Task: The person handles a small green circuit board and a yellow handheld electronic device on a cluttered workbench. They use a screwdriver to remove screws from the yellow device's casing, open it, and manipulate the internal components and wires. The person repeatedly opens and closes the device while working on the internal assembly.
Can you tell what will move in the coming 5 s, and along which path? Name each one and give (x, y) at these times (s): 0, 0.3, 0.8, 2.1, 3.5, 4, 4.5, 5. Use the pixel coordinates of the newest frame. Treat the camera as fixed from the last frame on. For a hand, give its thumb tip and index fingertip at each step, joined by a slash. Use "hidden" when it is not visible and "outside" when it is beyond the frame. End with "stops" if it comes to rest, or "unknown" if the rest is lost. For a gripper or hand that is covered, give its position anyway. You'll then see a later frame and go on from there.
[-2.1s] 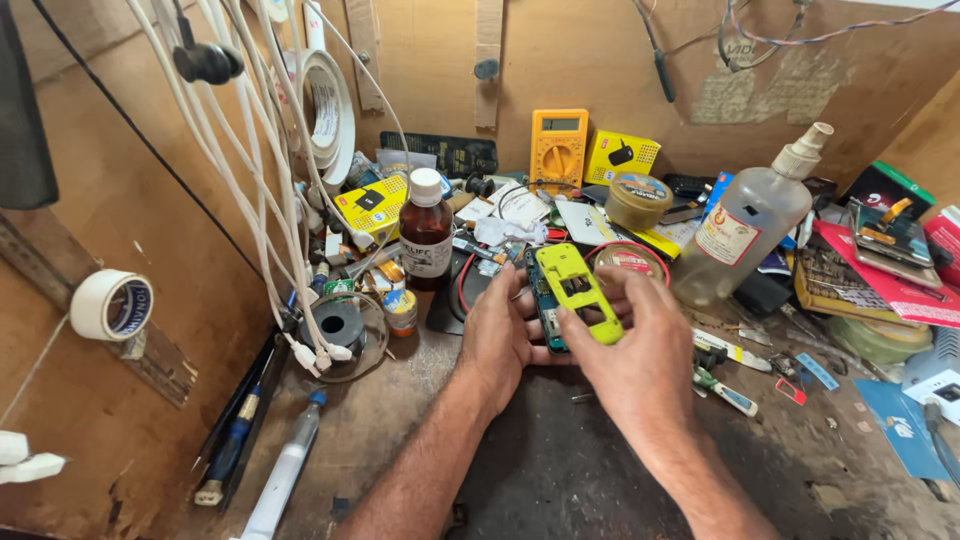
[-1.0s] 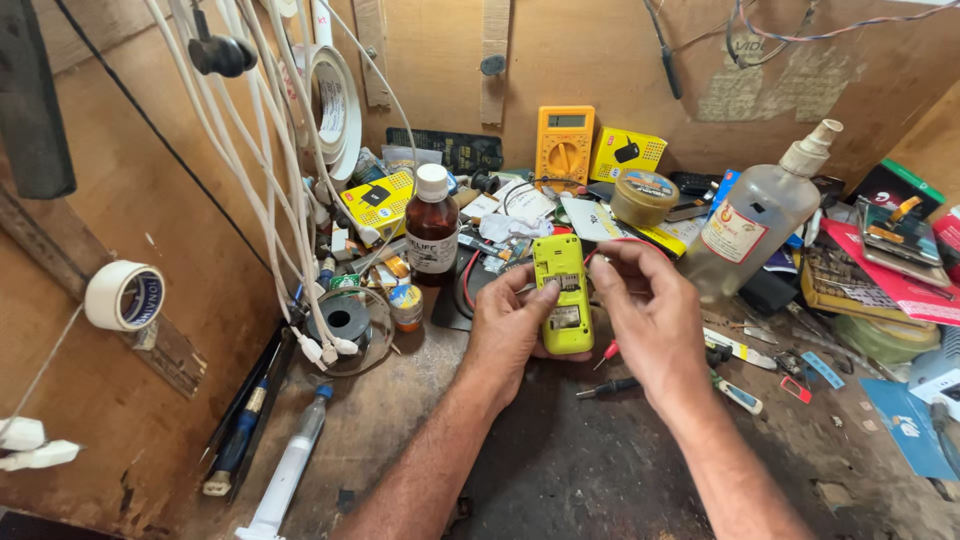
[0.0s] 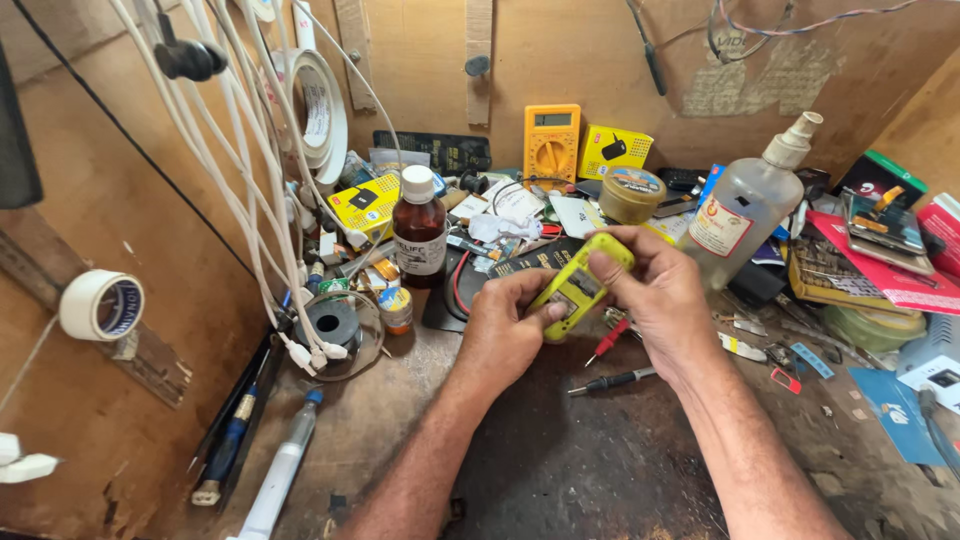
yellow phone casing: (579, 285) (585, 288) (575, 276) (544, 295) (543, 302) (564, 309) (561, 306) (556, 292)
left hand: (567, 306)/(572, 282) (565, 306)/(570, 284) (550, 291)/(551, 272) (543, 273)/(539, 263) (534, 287)/(531, 281) (548, 299)/(554, 290) (550, 295)/(553, 287) (535, 285)/(541, 268)
right hand: (593, 260)/(587, 241) (590, 261)/(589, 248) (585, 272)/(593, 237) (569, 305)/(575, 289) (576, 309)/(586, 294) (576, 315)/(588, 307) (561, 306)/(581, 297) (565, 292)/(573, 276)

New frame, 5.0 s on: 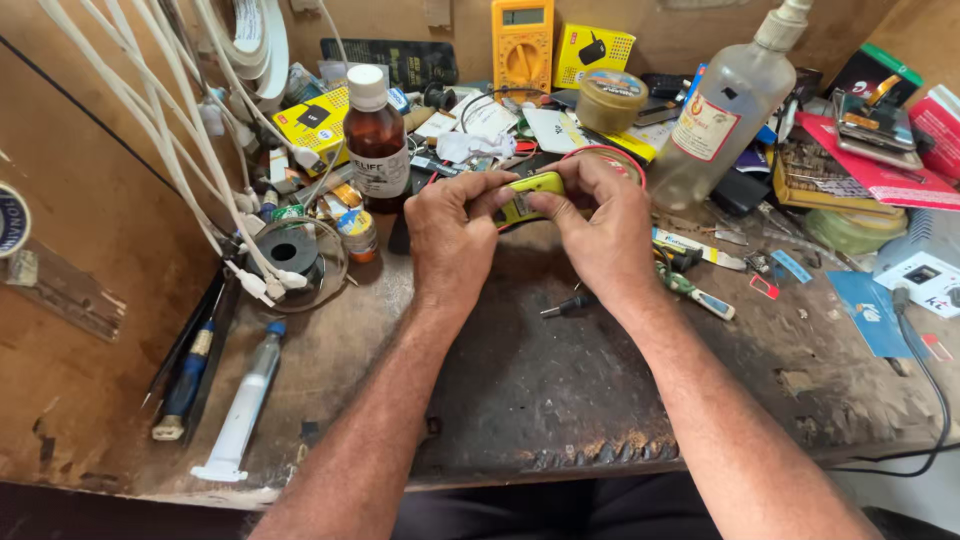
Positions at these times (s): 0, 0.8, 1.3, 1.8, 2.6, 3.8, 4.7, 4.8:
yellow phone casing: (525, 198) (526, 218) (525, 193) (518, 212) (520, 199) (490, 205) (540, 221) (540, 219)
left hand: (501, 190)/(508, 171) (518, 168)/(518, 155) (500, 169)/(490, 148) (507, 189)/(505, 185) (505, 176)/(513, 166) (484, 167)/(493, 163) (551, 250)/(528, 191) (553, 248)/(529, 191)
right hand: (535, 198)/(543, 180) (532, 177)/(546, 170) (535, 191)/(544, 187) (525, 207)/(533, 193) (541, 204)/(542, 187) (552, 180)/(550, 191) (697, 223)/(714, 222) (690, 224)/(707, 225)

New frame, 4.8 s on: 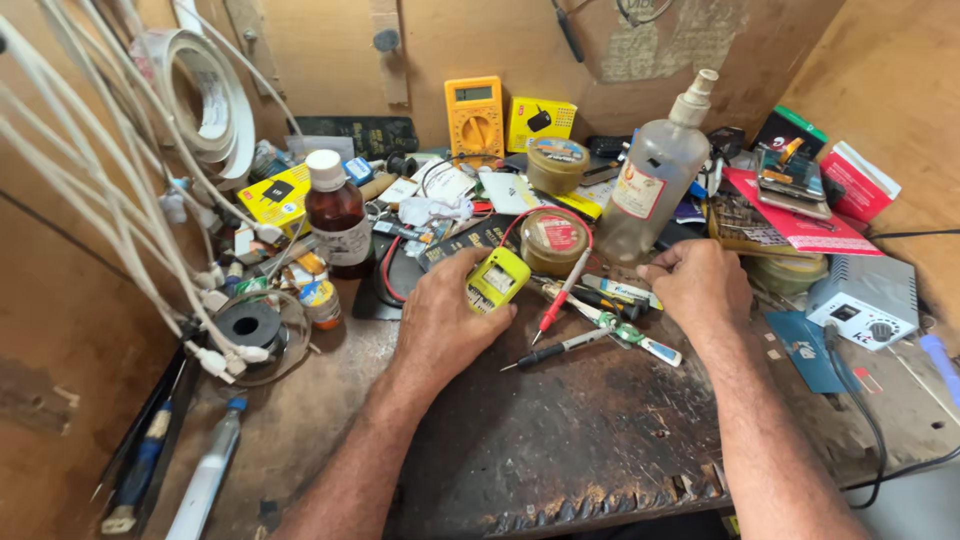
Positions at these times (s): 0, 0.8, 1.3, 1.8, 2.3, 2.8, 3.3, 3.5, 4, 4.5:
yellow phone casing: (497, 280) (475, 295) (472, 290) (464, 269) (494, 286) (496, 301) stops
red multimeter probe: (561, 295) (561, 295) (561, 295) (548, 280) (524, 291) stops
left hand: (510, 307)/(485, 255) (490, 283)/(491, 252) (465, 258)/(469, 259) (476, 267)/(465, 249) (495, 288)/(487, 261) (500, 285)/(507, 260) stops
right hand: (641, 272)/(657, 272) (663, 254)/(670, 259) (637, 235)/(631, 253) (557, 296)/(546, 303) (550, 256)/(544, 258) (529, 255)/(525, 261) (518, 253)/(516, 254) stops

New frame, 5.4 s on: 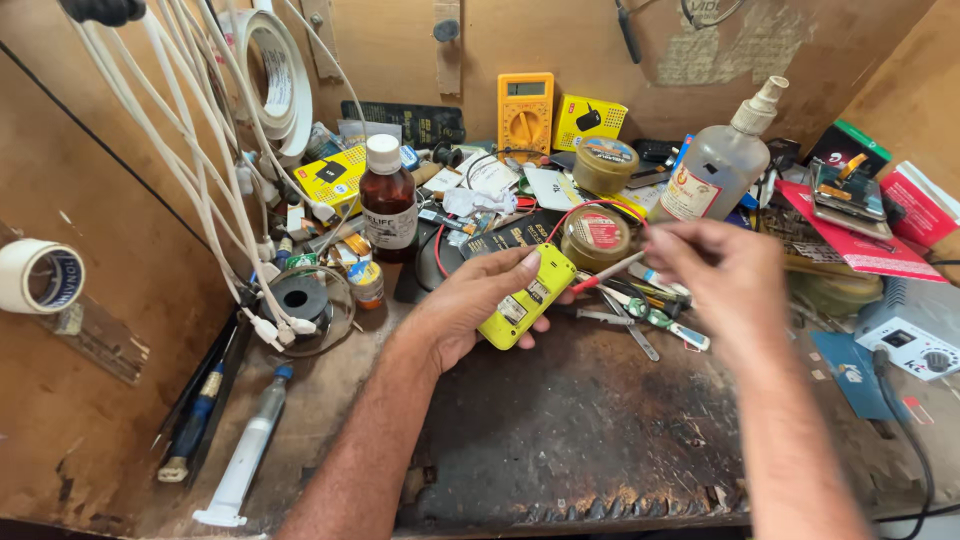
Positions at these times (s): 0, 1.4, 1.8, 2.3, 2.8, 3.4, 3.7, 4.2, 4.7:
yellow phone casing: (526, 297) (509, 305) (493, 289) stops
small yellow screwdriver: hidden (649, 204) (553, 188) (552, 208) (551, 212) (542, 215) (541, 217) (534, 230) (533, 224)
left hand: (535, 258)/(560, 265) (526, 270)/(534, 261) (509, 255)/(517, 246) stops
right hand: (657, 236)/(651, 229) (678, 167)/(673, 170) (564, 170)/(585, 148) (566, 196)/(582, 165) (558, 199)/(573, 170) (539, 207)/(557, 177) (533, 210)/(548, 184) (533, 213)/(550, 199) (524, 212)/(543, 193)

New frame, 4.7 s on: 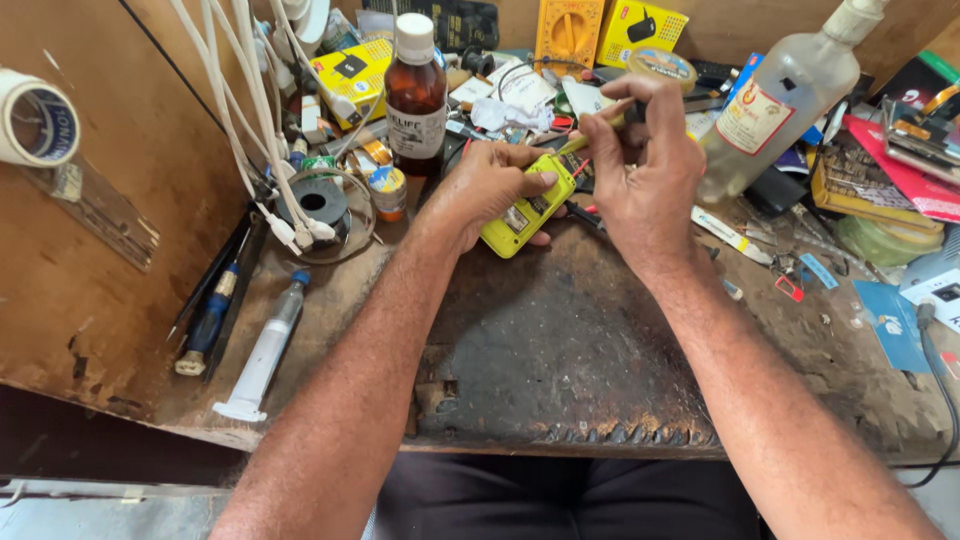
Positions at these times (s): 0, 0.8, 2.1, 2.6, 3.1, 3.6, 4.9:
small yellow screwdriver: (594, 132) (607, 114) (606, 113) (607, 110) (604, 113) stops

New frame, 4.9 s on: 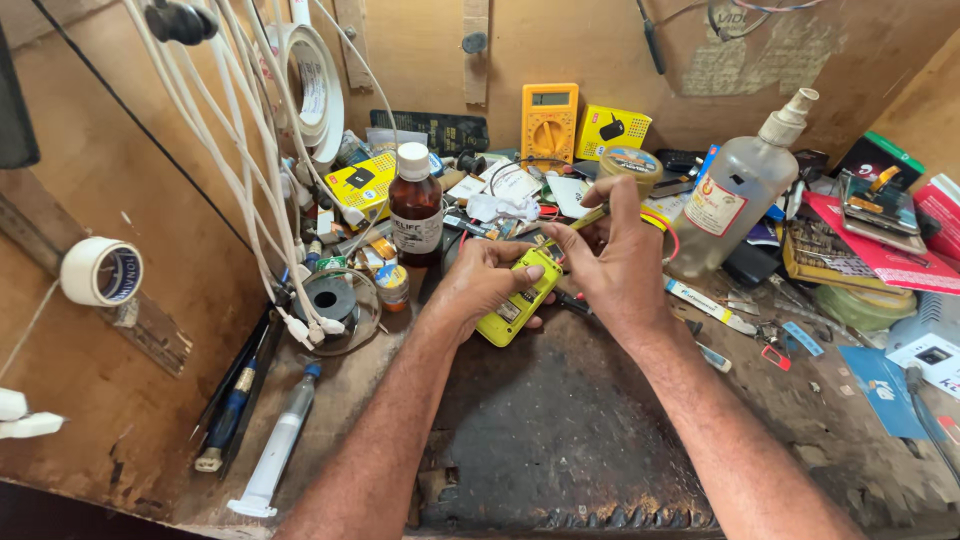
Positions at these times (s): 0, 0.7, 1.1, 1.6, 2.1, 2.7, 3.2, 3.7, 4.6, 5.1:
small yellow screwdriver: (581, 224) (584, 223) (593, 224) (588, 228) (569, 228) (569, 223) (576, 225) (586, 221) (613, 211) (717, 261)
right hand: (552, 222)/(588, 203) (562, 226)/(594, 197) (580, 219)/(609, 195) (573, 226)/(600, 198) (550, 233)/(573, 196) (548, 230)/(568, 199) (543, 226)/(587, 204) (560, 227)/(592, 203) (604, 201)/(649, 156) (692, 273)/(708, 268)

